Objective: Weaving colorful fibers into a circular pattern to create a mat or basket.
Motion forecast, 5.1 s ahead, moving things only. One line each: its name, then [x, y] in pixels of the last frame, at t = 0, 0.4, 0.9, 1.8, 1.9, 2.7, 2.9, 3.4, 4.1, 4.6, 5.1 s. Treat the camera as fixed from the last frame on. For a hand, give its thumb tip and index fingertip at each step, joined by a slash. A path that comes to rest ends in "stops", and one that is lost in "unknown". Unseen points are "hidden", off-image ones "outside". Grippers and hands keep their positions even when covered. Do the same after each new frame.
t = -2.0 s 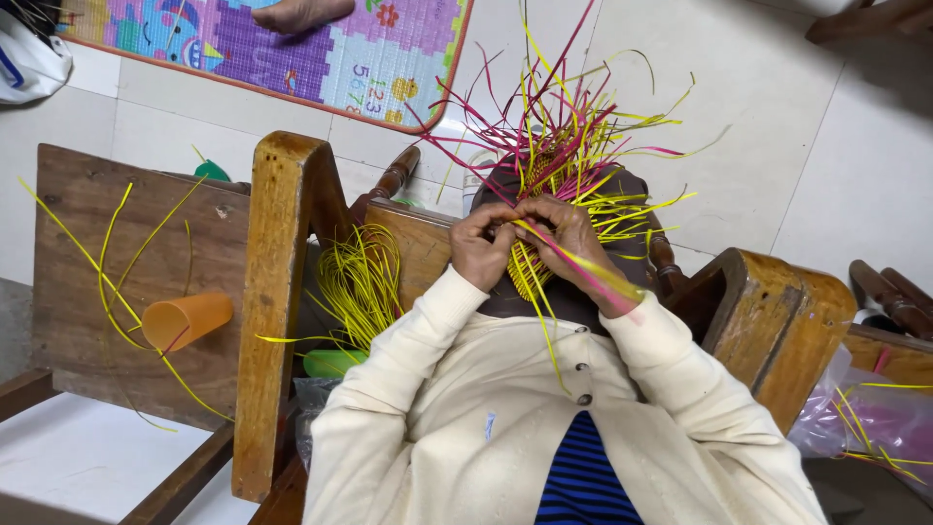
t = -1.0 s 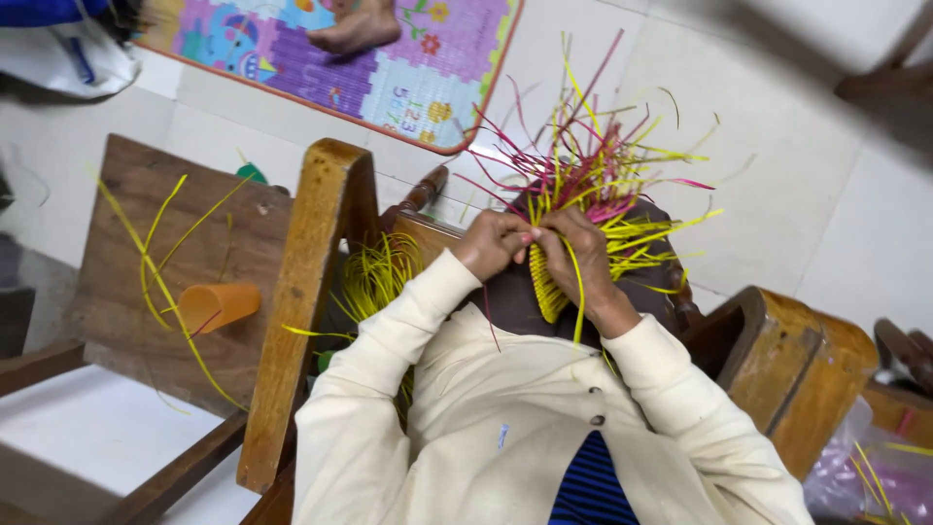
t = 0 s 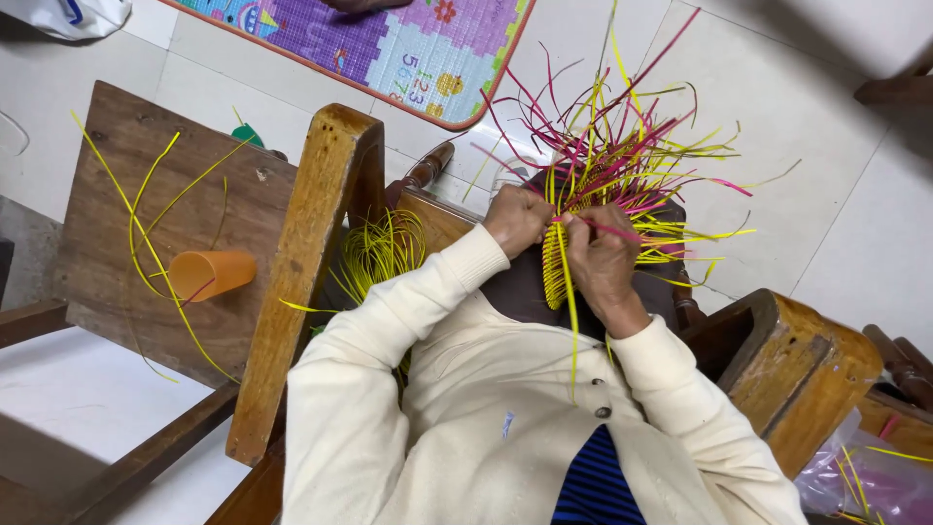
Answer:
yellow and pink partly woven basket: [583, 216] [582, 210] [580, 208] [592, 213] [595, 213] [596, 210] [605, 214] [597, 210] [599, 209] [602, 209] [613, 209]
left hand: [548, 210]/[551, 224] [545, 221]/[553, 224] [546, 217]/[554, 219] [547, 217]/[555, 217] [556, 218]/[560, 221] [546, 214]/[554, 216] [569, 220]/[567, 215] [552, 212]/[557, 210] [556, 217]/[568, 207] [563, 213]/[565, 202] [562, 203]/[554, 209]
right hand: [571, 213]/[578, 225] [561, 216]/[557, 218] [579, 216]/[570, 220] [569, 225]/[562, 225] [576, 213]/[569, 212] [570, 223]/[567, 227] [582, 201]/[581, 203] [575, 208]/[577, 203] [574, 214]/[569, 198] [579, 210]/[571, 198] [525, 228]/[519, 229]

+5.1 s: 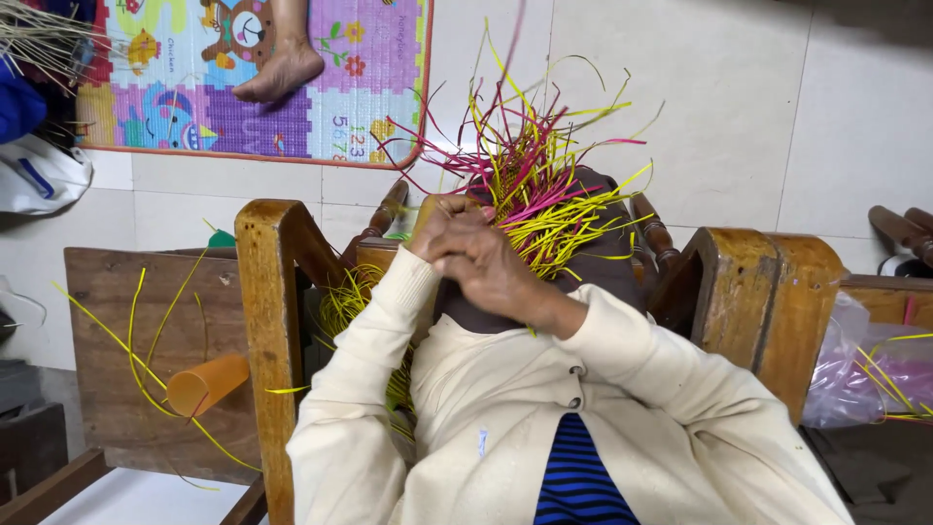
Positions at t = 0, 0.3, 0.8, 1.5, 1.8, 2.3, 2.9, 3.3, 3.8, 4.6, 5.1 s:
left hand: [488, 215]/[483, 223] [482, 221]/[481, 232] [474, 221]/[473, 228] [470, 215]/[470, 233] [469, 215]/[470, 235] [468, 212]/[472, 224] [473, 228]/[483, 229] [475, 225]/[486, 227] stops
right hand: [435, 261]/[428, 264] [490, 224]/[476, 218] [482, 219]/[485, 223] [503, 222]/[497, 219] [491, 233]/[477, 233] [472, 218]/[475, 222] [485, 218]/[483, 219] [491, 214]/[488, 219] [512, 214]/[505, 218] [488, 229]/[483, 212] [499, 223]/[489, 223]

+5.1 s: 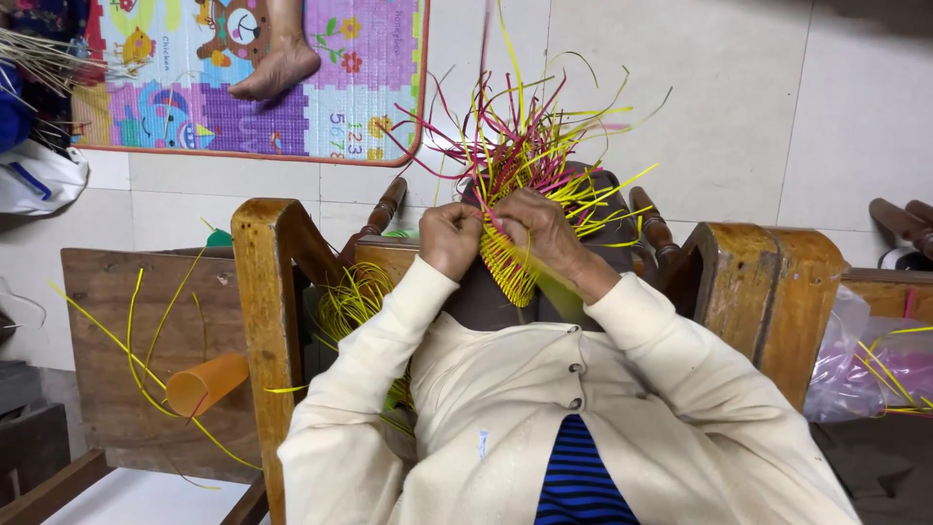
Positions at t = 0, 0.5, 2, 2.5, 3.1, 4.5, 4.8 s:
yellow and pink partly woven basket: [519, 210] [519, 209] [521, 216] [516, 214] [512, 220] [505, 239] [501, 232]
left hand: [476, 216]/[483, 219] [473, 217]/[479, 217] [470, 218]/[476, 216] [473, 217]/[480, 222] [475, 217]/[474, 232] [495, 248]/[492, 248] [478, 257]/[491, 248]
right hand: [496, 219]/[486, 219] [493, 213]/[487, 209] [504, 181]/[504, 194] [507, 239]/[494, 232] [516, 271]/[488, 276] [515, 284]/[502, 277] [515, 297]/[499, 292]

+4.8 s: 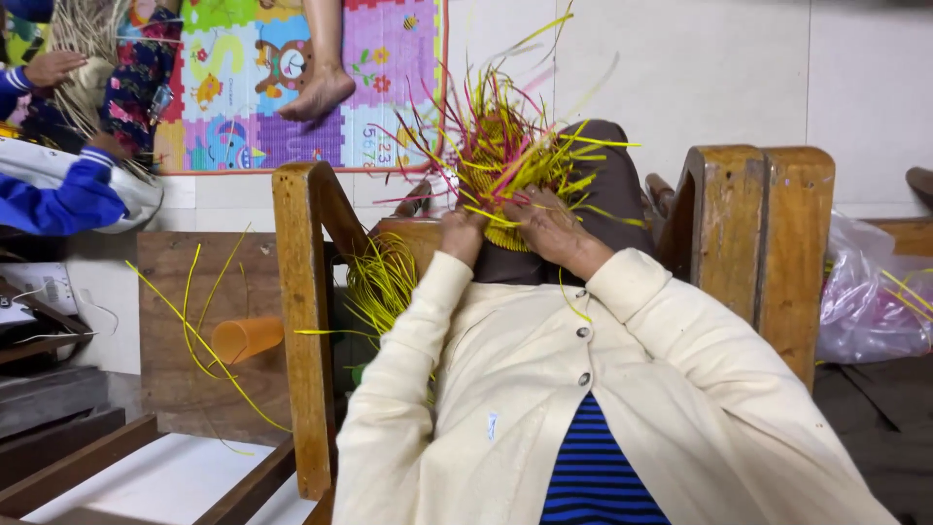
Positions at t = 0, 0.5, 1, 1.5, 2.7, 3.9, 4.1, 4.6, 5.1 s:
yellow and pink partly woven basket: [504, 175] [502, 172] [500, 167] [502, 166] [511, 171] [509, 151] [517, 148] [529, 150] [524, 144]
left hand: [489, 214]/[501, 206] [488, 212]/[491, 209] [489, 200]/[494, 199] [486, 201]/[492, 201] [483, 207]/[488, 213] [502, 158]/[493, 148] [501, 138]/[476, 123] [501, 115]/[494, 114] [490, 84]/[469, 72]
right hand: [514, 219]/[499, 213] [509, 218]/[509, 221] [515, 220]/[499, 186] [518, 224]/[495, 186] [557, 147]/[553, 146] [527, 140]/[510, 135] [522, 148]/[510, 144] [518, 124]/[520, 76] [504, 140]/[509, 125]

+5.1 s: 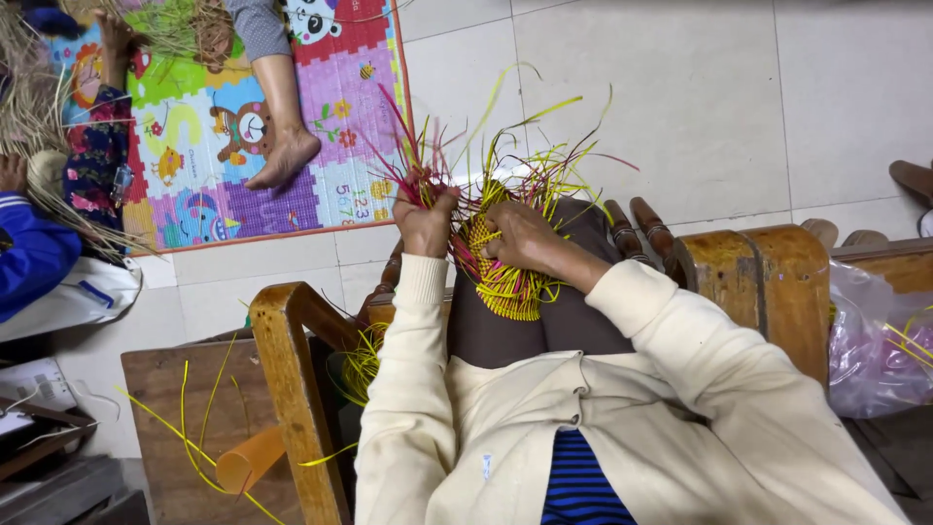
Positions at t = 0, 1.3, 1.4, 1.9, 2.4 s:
left hand: [460, 190]/[436, 179] [487, 284]/[478, 270] [489, 281]/[481, 271] [491, 282]/[484, 273] [489, 280]/[474, 271]
right hand: [483, 247]/[486, 228] [487, 292]/[462, 279] [492, 287]/[471, 283] [493, 281]/[486, 272] [494, 274]/[485, 268]

